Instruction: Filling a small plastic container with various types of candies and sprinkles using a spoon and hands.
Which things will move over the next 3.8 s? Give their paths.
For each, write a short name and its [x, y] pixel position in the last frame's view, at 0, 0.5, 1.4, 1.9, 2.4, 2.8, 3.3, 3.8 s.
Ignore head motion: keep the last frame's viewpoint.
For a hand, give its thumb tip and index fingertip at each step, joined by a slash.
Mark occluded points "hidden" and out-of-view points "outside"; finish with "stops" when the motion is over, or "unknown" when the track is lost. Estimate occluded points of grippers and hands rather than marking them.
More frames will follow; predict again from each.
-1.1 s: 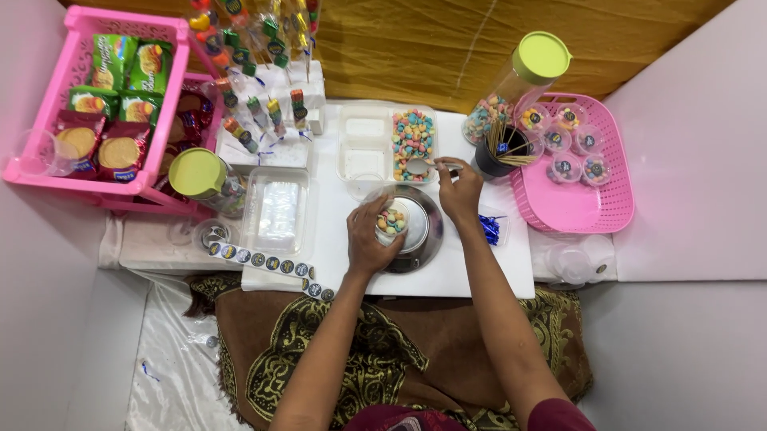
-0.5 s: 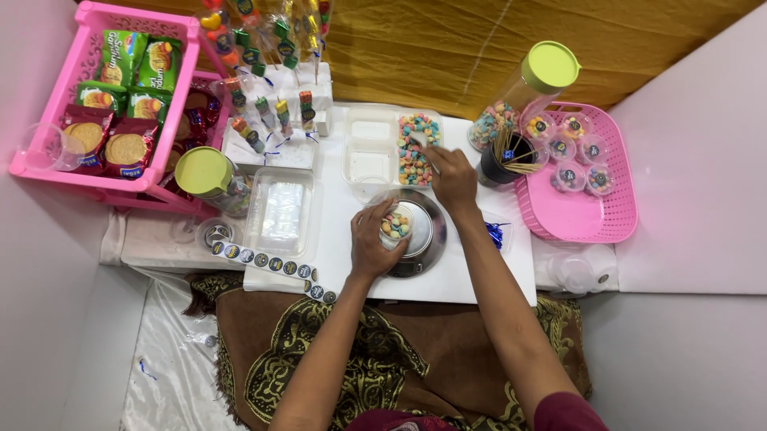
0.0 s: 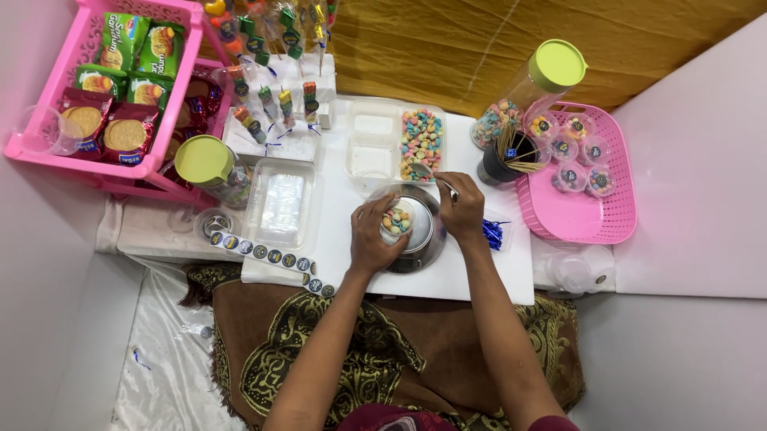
metal spoon: [434, 177] [458, 153] [465, 155] [459, 157] [453, 160] [463, 164] [459, 165] [455, 166]
right hand: [440, 178]/[433, 175] [463, 153]/[459, 149] [465, 161]/[459, 152] [462, 157]/[466, 156] [457, 176]/[453, 173] [467, 171]/[457, 162] [455, 183]/[449, 171] [455, 181]/[459, 171]

